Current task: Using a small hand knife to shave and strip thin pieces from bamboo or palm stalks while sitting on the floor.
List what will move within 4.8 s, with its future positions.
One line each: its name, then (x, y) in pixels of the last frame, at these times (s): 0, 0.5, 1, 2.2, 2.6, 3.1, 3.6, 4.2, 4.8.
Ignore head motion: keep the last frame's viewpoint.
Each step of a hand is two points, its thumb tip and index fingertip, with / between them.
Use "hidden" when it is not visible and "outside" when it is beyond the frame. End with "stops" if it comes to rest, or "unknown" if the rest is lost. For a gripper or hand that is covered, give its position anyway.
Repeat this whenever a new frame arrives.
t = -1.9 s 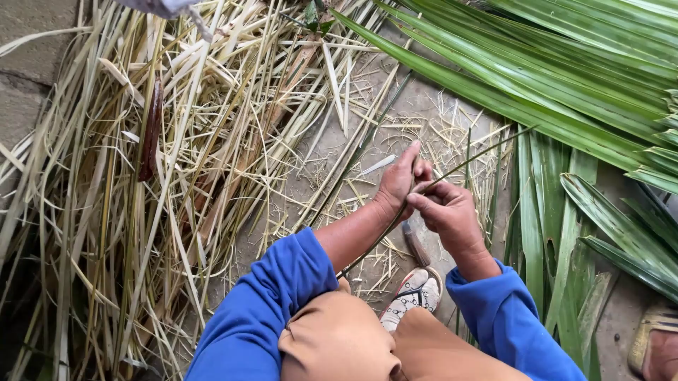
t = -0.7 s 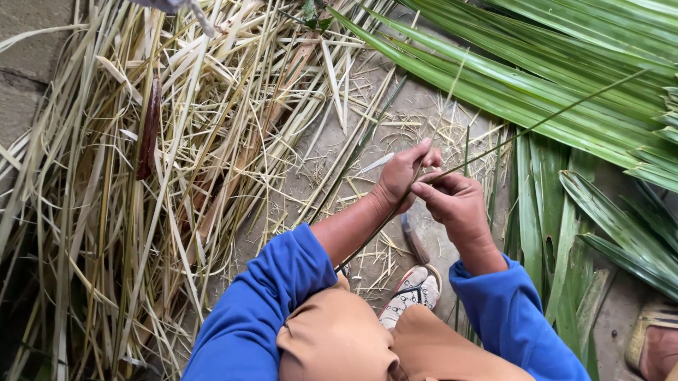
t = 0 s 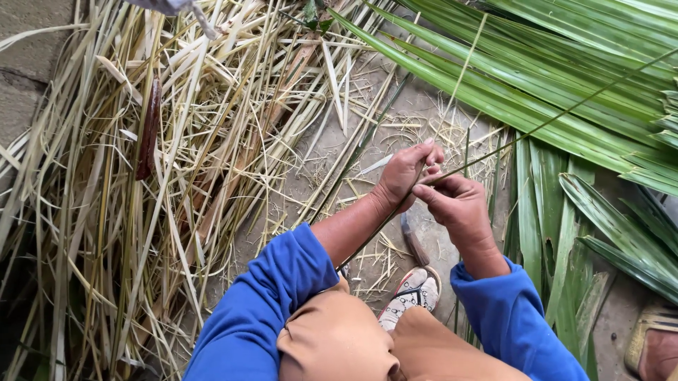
thin dark green stalk strip: (477, 161) (475, 172) (468, 168) (471, 153) (474, 173) (469, 146) (478, 156) (470, 170) (463, 154)
thin pale inner stalk strip: (456, 90) (472, 94) (397, 100) (444, 91) (452, 96) (435, 89) (469, 95) (407, 91) (404, 86)
left hand: (427, 137)/(429, 160) (417, 130)/(424, 154) (396, 128)/(401, 148) (422, 127)/(426, 153) (427, 124)/(432, 157) (420, 129)/(427, 153) (416, 117)/(428, 146) (397, 111)/(411, 138) (394, 109)/(405, 137)
right hand: (419, 190)/(422, 184) (406, 198)/(412, 196) (392, 211)/(398, 207) (416, 187)/(422, 181) (404, 197)/(409, 193) (422, 179)/(425, 175) (415, 192)/(420, 187) (385, 219)/(391, 209) (386, 214)/(392, 204)

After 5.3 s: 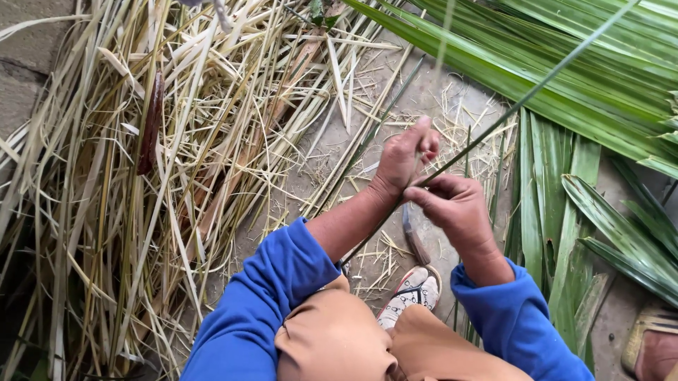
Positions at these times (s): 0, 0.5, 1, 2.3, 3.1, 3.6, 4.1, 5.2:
thin dark green stalk strip: (471, 146) (473, 137) (475, 157) (475, 157) (488, 149) (476, 155) (471, 135) (477, 139)
thin pale inner stalk strip: (436, 79) (459, 88) (445, 84) (409, 83) (466, 89) (435, 76) (424, 79) (469, 88)
left hand: (421, 115)/(424, 149) (430, 124)/(435, 156) (424, 113)/(437, 146) (397, 110)/(407, 136) (430, 134)/(436, 159) (411, 118)/(419, 140) (408, 113)/(412, 135) (419, 110)/(421, 137)
right hand: (409, 193)/(415, 187) (421, 180)/(425, 176) (398, 207)/(407, 200) (395, 209)/(400, 202) (419, 183)/(425, 181) (400, 205)/(404, 200) (403, 187)/(405, 182) (416, 177)/(418, 173)

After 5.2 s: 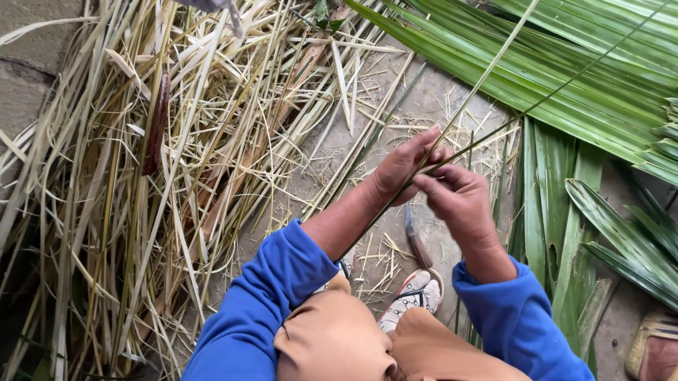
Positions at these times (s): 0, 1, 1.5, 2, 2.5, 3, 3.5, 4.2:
thin dark green stalk strip: (482, 140) (480, 149) (491, 156) (491, 179) (497, 161) (488, 164) (485, 185) (479, 197)
thin pale inner stalk strip: (475, 89) (441, 82) (471, 87) (472, 86) (447, 83) (441, 80) (387, 99) (359, 111)
left hand: (423, 111)/(425, 138) (420, 119)/(420, 145) (436, 135)/(436, 164) (442, 129)/(445, 156) (430, 137)/(431, 154) (405, 139)/(409, 160) (378, 154)/(383, 176) (349, 175)/(354, 195)
right hand: (419, 178)/(422, 174) (409, 185)/(417, 181) (424, 178)/(428, 176) (407, 202)/(416, 197) (423, 189)/(427, 185) (410, 195)/(414, 192) (379, 241)/(381, 233) (365, 258)/(361, 251)

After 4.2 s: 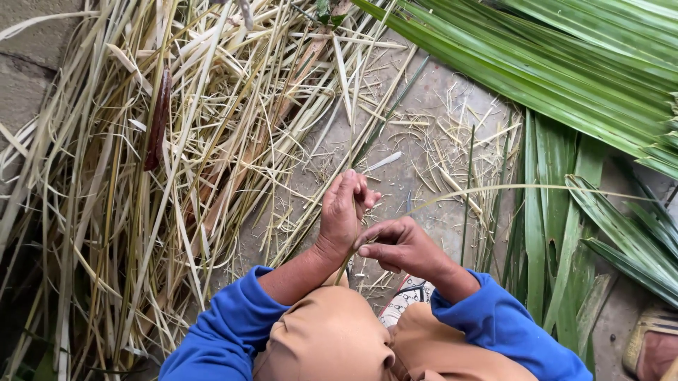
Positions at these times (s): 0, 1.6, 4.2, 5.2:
thin dark green stalk strip: (477, 189) (542, 278) (561, 256) (531, 196)
thin pale inner stalk strip: (357, 106) (11, 282) hidden hidden
left hand: (348, 170)/(353, 189) outside (378, 302)/(371, 281) (358, 282)/(355, 262)
right hand: (365, 252)/(360, 245) (516, 279)/(510, 286) outside (497, 290)/(505, 289)

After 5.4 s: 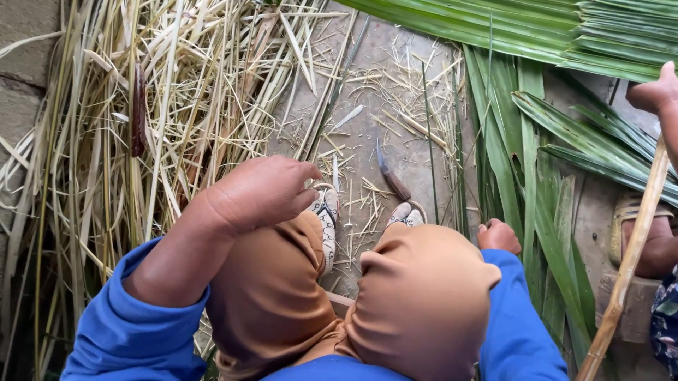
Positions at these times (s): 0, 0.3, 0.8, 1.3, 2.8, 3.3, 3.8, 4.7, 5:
small knife with wooden handle: (389, 176) (389, 176) (389, 176) (389, 176) (389, 176) (383, 178) (372, 192) (386, 138) (380, 119)
thin dark green stalk strip: (490, 127) (486, 126) (474, 125) (453, 123) stops
long yellowish stalk strip: (331, 85) (331, 85) (331, 85) (331, 85) (331, 85) (324, 105) (320, 113) (301, 116) (311, 146)
left hand: (310, 192)/(309, 184) (311, 191)/(312, 180) (313, 196)/(315, 178) (310, 197)/(311, 181) (302, 175)/(311, 168) (301, 192)/(297, 187) (286, 209)/(282, 206) (231, 270)/(237, 258) (235, 309)/(236, 300)
right hand: (481, 228)/(486, 229) (517, 239)/(517, 238) (637, 92)/(618, 95) (634, 80)/(607, 90) (438, 191)/(442, 180) (388, 201)/(392, 174) (383, 197)/(376, 192) (377, 122)/(364, 120) (366, 89)/(357, 93)

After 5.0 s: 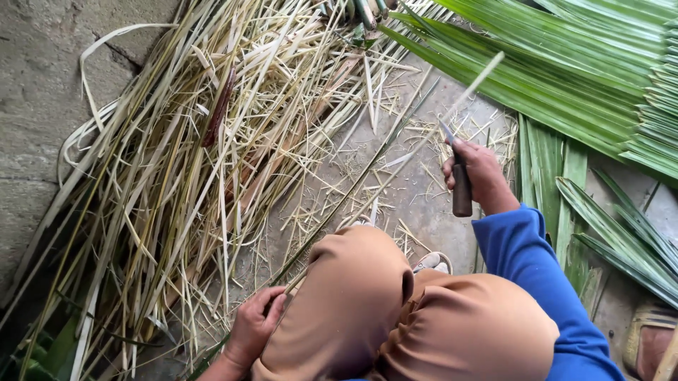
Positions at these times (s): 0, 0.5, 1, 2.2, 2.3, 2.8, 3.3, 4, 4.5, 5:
small knife with wooden handle: (459, 169) (447, 166) (413, 184) (441, 198) (434, 203) (426, 199) (462, 187) (424, 141) (416, 96) (439, 73)
long yellowish stalk strip: (394, 175) (374, 202) (407, 174) (407, 189) (406, 190) (415, 184) (415, 182) (432, 137) (422, 96) (447, 51)
left hand: (283, 301)/(286, 292) (255, 329)/(263, 318) (394, 185)/(404, 184) (387, 209)/(395, 201) (392, 204)/(400, 196) (409, 190)/(417, 189) (404, 194)/(407, 195) (439, 151)/(429, 160) (425, 117)/(413, 119) (444, 76)/(441, 86)
right hand: (458, 142)/(446, 143) (444, 140)/(433, 132) (425, 166)/(421, 159) (444, 178)/(440, 170) (436, 184)/(431, 175) (428, 183)/(426, 181) (471, 163)/(473, 157) (461, 150)/(467, 152) (356, 194)/(365, 174) (356, 236)/(336, 241)

